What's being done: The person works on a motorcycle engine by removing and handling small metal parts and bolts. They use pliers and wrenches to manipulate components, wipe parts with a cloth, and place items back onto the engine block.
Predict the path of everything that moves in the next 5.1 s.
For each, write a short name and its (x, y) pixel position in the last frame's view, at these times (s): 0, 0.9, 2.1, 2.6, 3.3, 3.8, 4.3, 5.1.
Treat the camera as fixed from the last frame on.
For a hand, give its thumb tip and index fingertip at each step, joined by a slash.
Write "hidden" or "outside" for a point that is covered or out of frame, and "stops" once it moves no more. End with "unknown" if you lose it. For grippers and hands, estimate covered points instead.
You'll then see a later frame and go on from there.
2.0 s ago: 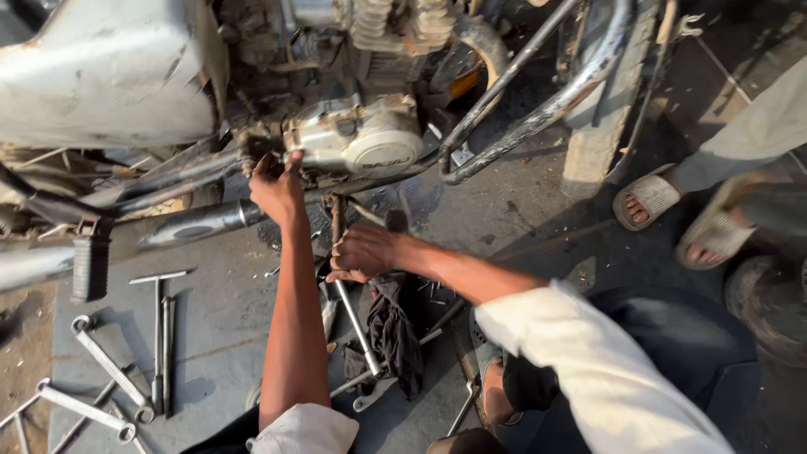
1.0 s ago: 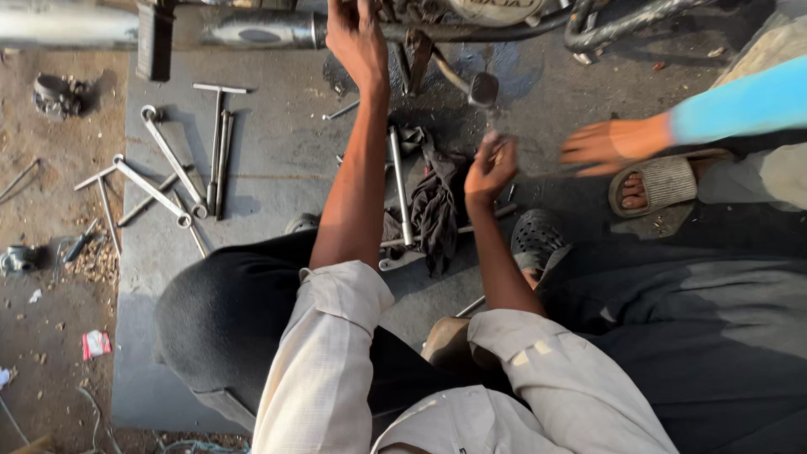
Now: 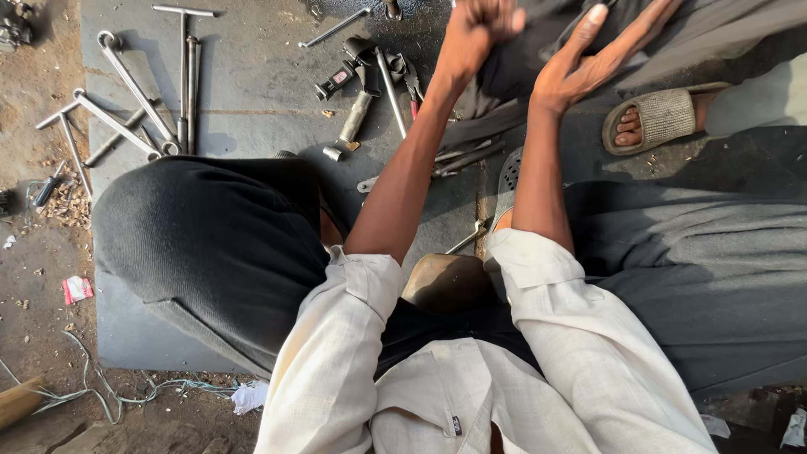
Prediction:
handful of small metal bolts: (475, 113) (475, 113) (467, 121) (457, 106) (459, 118) (451, 111) (433, 116) (402, 142)
left hand: (520, 26)/(507, 30) (408, 135)/(406, 132) (441, 127)/(449, 120) (448, 113)/(451, 103) (449, 124)/(458, 112) (446, 120)/(446, 112) (431, 110)/(433, 106) (399, 126)/(406, 129)
right hand: (603, 17)/(670, 0) (451, 174)/(463, 172) (463, 148)/(485, 110) (455, 129)/(464, 104) (462, 137)/(465, 115) (457, 119)/(461, 108) (453, 120)/(431, 102) (454, 134)/(459, 117)

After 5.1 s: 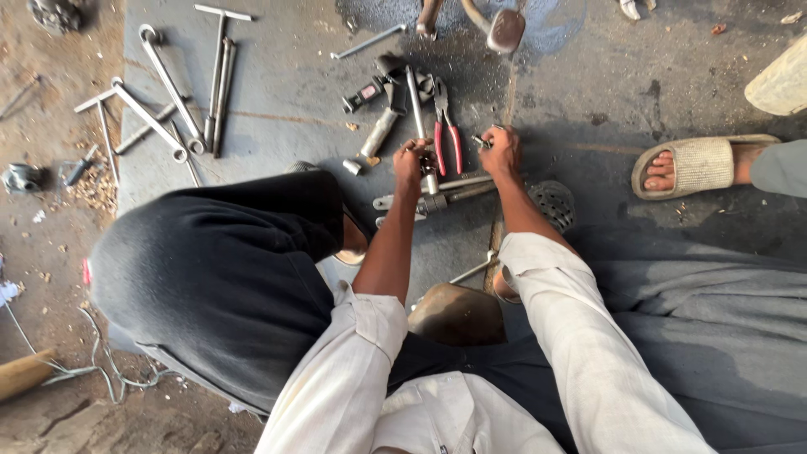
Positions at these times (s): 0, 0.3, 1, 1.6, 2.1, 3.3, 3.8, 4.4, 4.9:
handful of small metal bolts: (424, 159) (430, 166) (462, 153) (457, 136) (461, 131) (458, 104) (470, 100) (470, 84) (462, 83)
steel bolt: hidden hidden hidden hidden hidden (478, 104) (514, 26) outside outside
left hand: (422, 140)/(429, 143) (430, 144)/(434, 150) (458, 151)/(452, 156) (458, 125)/(459, 129) (457, 107)/(463, 122) (409, 83)/(466, 67) (435, 74)/(479, 68) (445, 53)/(478, 49) (438, 53)/(467, 53)
right hand: (477, 151)/(484, 134) (469, 152)/(480, 130) (475, 152)/(481, 137) (502, 129)/(506, 118) (499, 125)/(502, 118) (475, 107)/(478, 96) (512, 38)/(517, 30) outside outside

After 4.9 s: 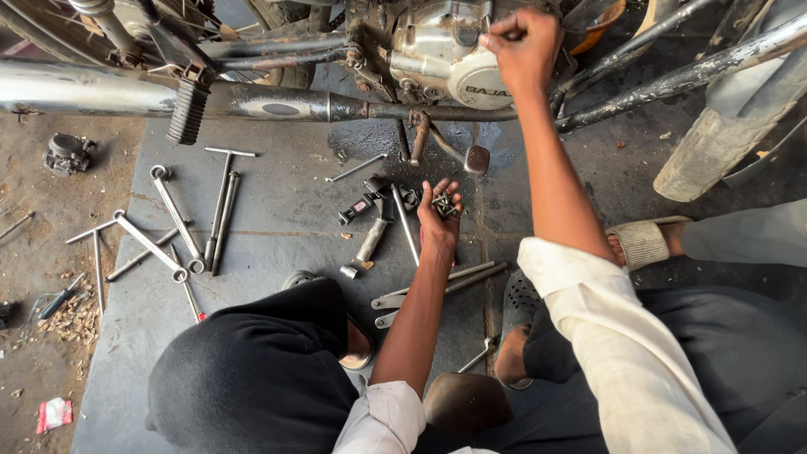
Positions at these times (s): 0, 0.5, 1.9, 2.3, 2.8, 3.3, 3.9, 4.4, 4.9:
handful of small metal bolts: (444, 204) (443, 193) (499, 186) (503, 185) (503, 189) (503, 194) (497, 191) (490, 182) (478, 178)
steel bolt: hidden hidden (507, 157) (512, 151) (514, 157) (539, 59) (552, 52) (550, 40) hidden
left hand: (422, 183)/(445, 182) (414, 175)/(442, 175) (484, 161)/(500, 163) (500, 159)/(504, 160) (506, 162)/(513, 158) (507, 167)/(515, 160) (496, 164)/(506, 157) (488, 159)/(500, 153) (442, 156)/(485, 143)
right hand: (486, 33)/(493, 29) (499, 28)/(521, 23) (517, 156)/(509, 140) (525, 146)/(515, 143) (524, 150)/(516, 143) (553, 66)/(554, 59) (568, 51)/(576, 47) (558, 53)/(562, 49) (547, 68)/(550, 48)

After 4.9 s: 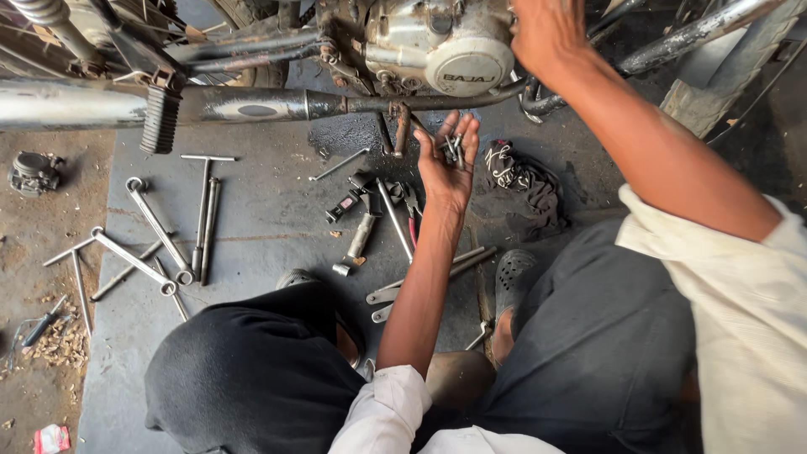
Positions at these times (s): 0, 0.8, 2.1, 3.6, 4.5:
handful of small metal bolts: (453, 150) (454, 150) (411, 134) (409, 133) (433, 142)
left hand: (415, 130)/(456, 115) (411, 143)/(454, 113) (381, 120)/(405, 103) (379, 120)/(403, 102) (387, 132)/(428, 106)
right hand: (509, 34)/(511, 13) (470, 170)/(477, 158) (430, 27)/(428, 18) (425, 25)/(424, 17) (440, 137)/(426, 127)

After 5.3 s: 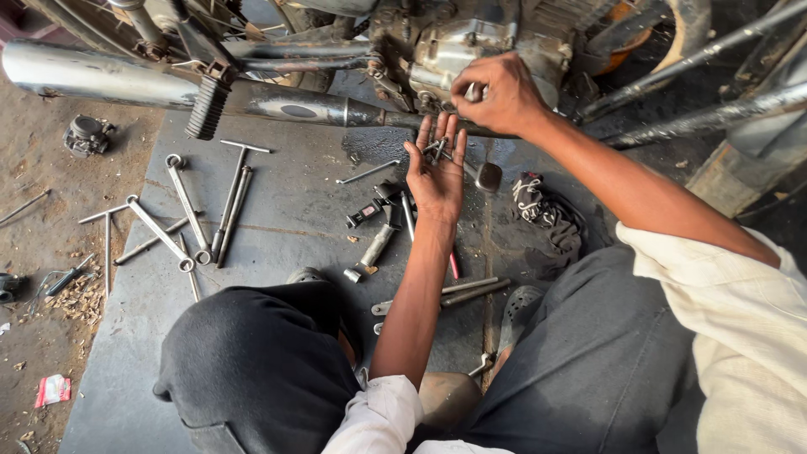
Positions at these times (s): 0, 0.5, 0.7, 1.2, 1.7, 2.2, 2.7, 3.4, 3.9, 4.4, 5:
handful of small metal bolts: (438, 150) (428, 143) (427, 143) (424, 142) (428, 143) (486, 168) (516, 219) (509, 213) (512, 217) (502, 228) (497, 230)
steel bolt: (473, 91) (456, 63) (448, 58) (438, 62) hidden hidden hidden hidden hidden hidden hidden
steel bolt: hidden hidden hidden hidden hidden hidden (530, 212) (538, 146) (534, 135) (523, 139) hidden
left hand: (403, 142)/(430, 117) (394, 137)/(419, 110) (392, 136)/(418, 111) (388, 137)/(414, 112) (390, 136)/(421, 110) (442, 152)/(489, 129) (498, 194)/(520, 196) (504, 199)/(518, 187) (507, 207)/(520, 194) (500, 211)/(513, 201) (492, 216)/(503, 204)
right hand: (455, 101)/(455, 101) (449, 64)/(448, 64) (449, 54)/(446, 55) (455, 60)/(453, 59) (459, 56)/(469, 49) (496, 178)/(489, 156) (538, 218)/(531, 207) (538, 159)/(539, 158) (534, 129)/(534, 127) (527, 133)/(526, 145) (535, 117)/(534, 135)

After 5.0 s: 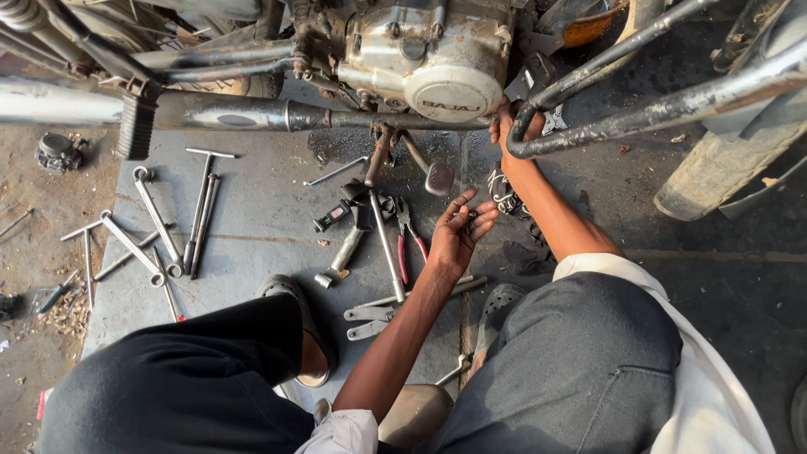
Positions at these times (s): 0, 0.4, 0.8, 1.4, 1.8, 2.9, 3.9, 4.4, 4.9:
handful of small metal bolts: (468, 221) (452, 203) (448, 213) (424, 222) (428, 227) (430, 227) (427, 222) stops
steel bolt: hidden hidden (456, 199) (434, 169) (464, 128) (440, 131) hidden hidden hidden
left hand: (460, 207)/(473, 192) (438, 187)/(457, 192) (435, 180)/(451, 206) (410, 190)/(431, 212) (420, 208)/(432, 203) (426, 214)/(435, 201) (419, 209)/(429, 197) stops
right hand: (503, 91)/(504, 112) (477, 157)/(495, 166) (473, 236)/(465, 206) (449, 161)/(448, 156) (466, 137)/(467, 136) (445, 127)/(446, 125) (455, 126)/(460, 123) (444, 125)/(448, 123) (459, 118)/(464, 115)

